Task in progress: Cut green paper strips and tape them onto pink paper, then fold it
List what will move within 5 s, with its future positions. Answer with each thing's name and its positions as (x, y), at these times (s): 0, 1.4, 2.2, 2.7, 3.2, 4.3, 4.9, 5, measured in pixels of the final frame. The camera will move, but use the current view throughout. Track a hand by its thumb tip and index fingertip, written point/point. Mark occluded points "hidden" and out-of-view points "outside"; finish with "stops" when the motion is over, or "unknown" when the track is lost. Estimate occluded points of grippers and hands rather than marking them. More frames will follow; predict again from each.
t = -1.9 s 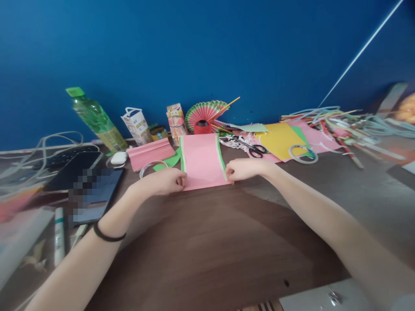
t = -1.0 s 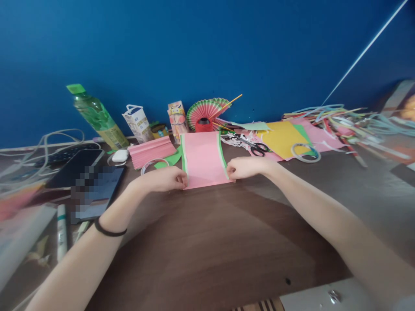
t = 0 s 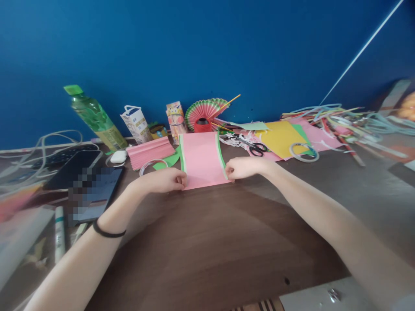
pink paper sheet with green edge strips: (202, 160) (202, 160) (202, 160) (202, 159) (202, 154) (208, 187) (209, 194) (209, 200)
left hand: (183, 188)/(180, 191) (180, 190)/(180, 192) (184, 179)/(183, 183) (186, 188)/(186, 188) (183, 173)/(184, 176) (185, 167)/(188, 163) (181, 162)/(186, 158) (182, 165)/(185, 163)
right hand: (234, 180)/(235, 183) (233, 179)/(234, 183) (233, 179)/(235, 183) (235, 173)/(234, 178) (226, 180)/(226, 173) (219, 159)/(220, 158) (219, 153)/(218, 152) (217, 158)/(216, 159)

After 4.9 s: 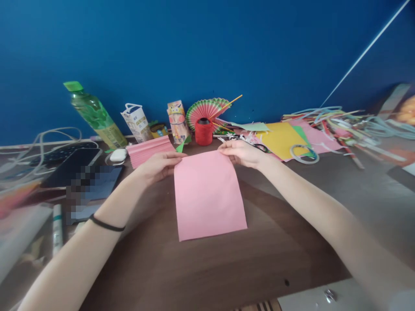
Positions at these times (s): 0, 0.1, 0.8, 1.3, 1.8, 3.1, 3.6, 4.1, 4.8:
pink paper sheet with green edge strips: (209, 194) (209, 200) (209, 205) (209, 206) (209, 198) (211, 201) stops
left hand: (182, 162)/(187, 158) (182, 165)/(186, 163) (180, 170)/(183, 172) (179, 170)/(181, 173) (180, 167)/(183, 168) (178, 174)/(181, 176) (191, 179)/(192, 166) (193, 180)/(193, 168) (189, 172)/(188, 175)
right hand: (220, 153)/(219, 152) (218, 158)/(217, 159) (220, 165)/(218, 167) (222, 164)/(219, 169) (220, 161)/(218, 164) (221, 164)/(220, 168) (215, 168)/(218, 168) (208, 177)/(197, 168) (216, 167)/(212, 168)

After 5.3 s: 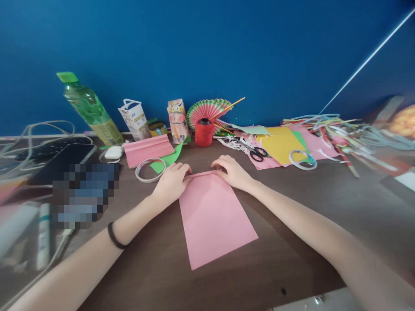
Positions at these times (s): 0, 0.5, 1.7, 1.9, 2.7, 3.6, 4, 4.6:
pink paper sheet with green edge strips: (214, 216) (217, 219) (201, 146) (205, 162) (205, 166) stops
left hand: (191, 178)/(189, 177) (194, 175)/(194, 177) (190, 168)/(191, 171) (192, 186)/(189, 190) (192, 186)/(184, 192) (188, 191)/(183, 194) stops
right hand: (215, 171)/(212, 169) (216, 166)/(216, 168) (232, 161)/(229, 166) (232, 183)/(231, 183) (224, 183)/(226, 184) (225, 188)/(230, 188) stops

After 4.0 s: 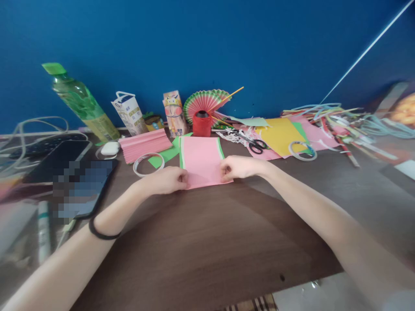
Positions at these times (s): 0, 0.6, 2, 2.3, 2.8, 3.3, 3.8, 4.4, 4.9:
pink paper sheet with green edge strips: (203, 162) (203, 161) (204, 161) (204, 161) (204, 160) (204, 161) (202, 159) (202, 159) (206, 170)
left hand: (187, 186)/(182, 189) (187, 186)/(181, 189) (187, 188)/(180, 187) (186, 187)/(191, 185) (186, 192)/(206, 189) (186, 189)/(186, 190) (192, 186)/(187, 190) (189, 180)/(187, 185) (183, 149)/(181, 157)
right hand: (224, 182)/(228, 181) (224, 181)/(227, 181) (229, 182)/(231, 175) (229, 182)/(232, 175) (229, 183)/(232, 175) (230, 182)/(233, 176) (216, 185)/(207, 191) (224, 181)/(223, 182) (226, 141)/(220, 139)

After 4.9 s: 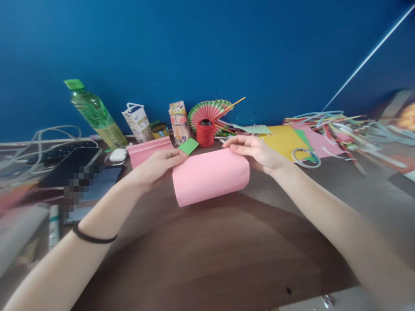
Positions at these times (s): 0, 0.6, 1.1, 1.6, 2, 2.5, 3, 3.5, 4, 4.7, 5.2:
pink paper sheet with green edge strips: (211, 176) (211, 189) (210, 209) (210, 211) stops
left hand: (189, 156)/(187, 164) (188, 168)/(189, 169) (185, 172)/(186, 176) (189, 175)/(188, 178) (183, 176)/(187, 178) (180, 175)/(187, 179) (187, 175)/(189, 178) (189, 177)/(190, 181) (187, 189)/(196, 178) (187, 190)/(197, 177) (189, 187)/(193, 182)
right hand: (229, 149)/(224, 147) (223, 165)/(218, 161) (221, 172)/(218, 172) (218, 175)/(219, 176) (224, 172)/(221, 176) (228, 173)/(223, 177) (228, 175)/(222, 179) (228, 180)/(223, 183) (225, 184)/(212, 175) (223, 185)/(214, 181) (229, 187)/(224, 187)

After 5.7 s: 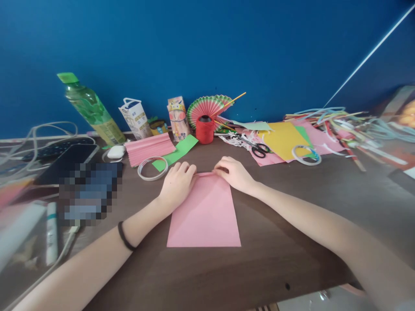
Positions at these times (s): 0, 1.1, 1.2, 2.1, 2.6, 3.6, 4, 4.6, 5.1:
pink paper sheet with green edge strips: (205, 208) (208, 147) (207, 138) (207, 167) stops
left hand: (195, 175)/(193, 176) (176, 147)/(183, 144) (178, 149)/(183, 147) (191, 185)/(188, 188) (191, 188)/(186, 190) (191, 189)/(187, 189) (192, 188)/(202, 184) (190, 188)/(204, 184) (192, 190)/(205, 186)
right hand: (215, 171)/(215, 173) (238, 143)/(231, 144) (237, 145)/(231, 146) (229, 184)/(232, 184) (229, 186)/(230, 184) (229, 187)/(230, 183) (228, 186)/(218, 181) (229, 186)/(211, 186) (224, 186)/(210, 191)

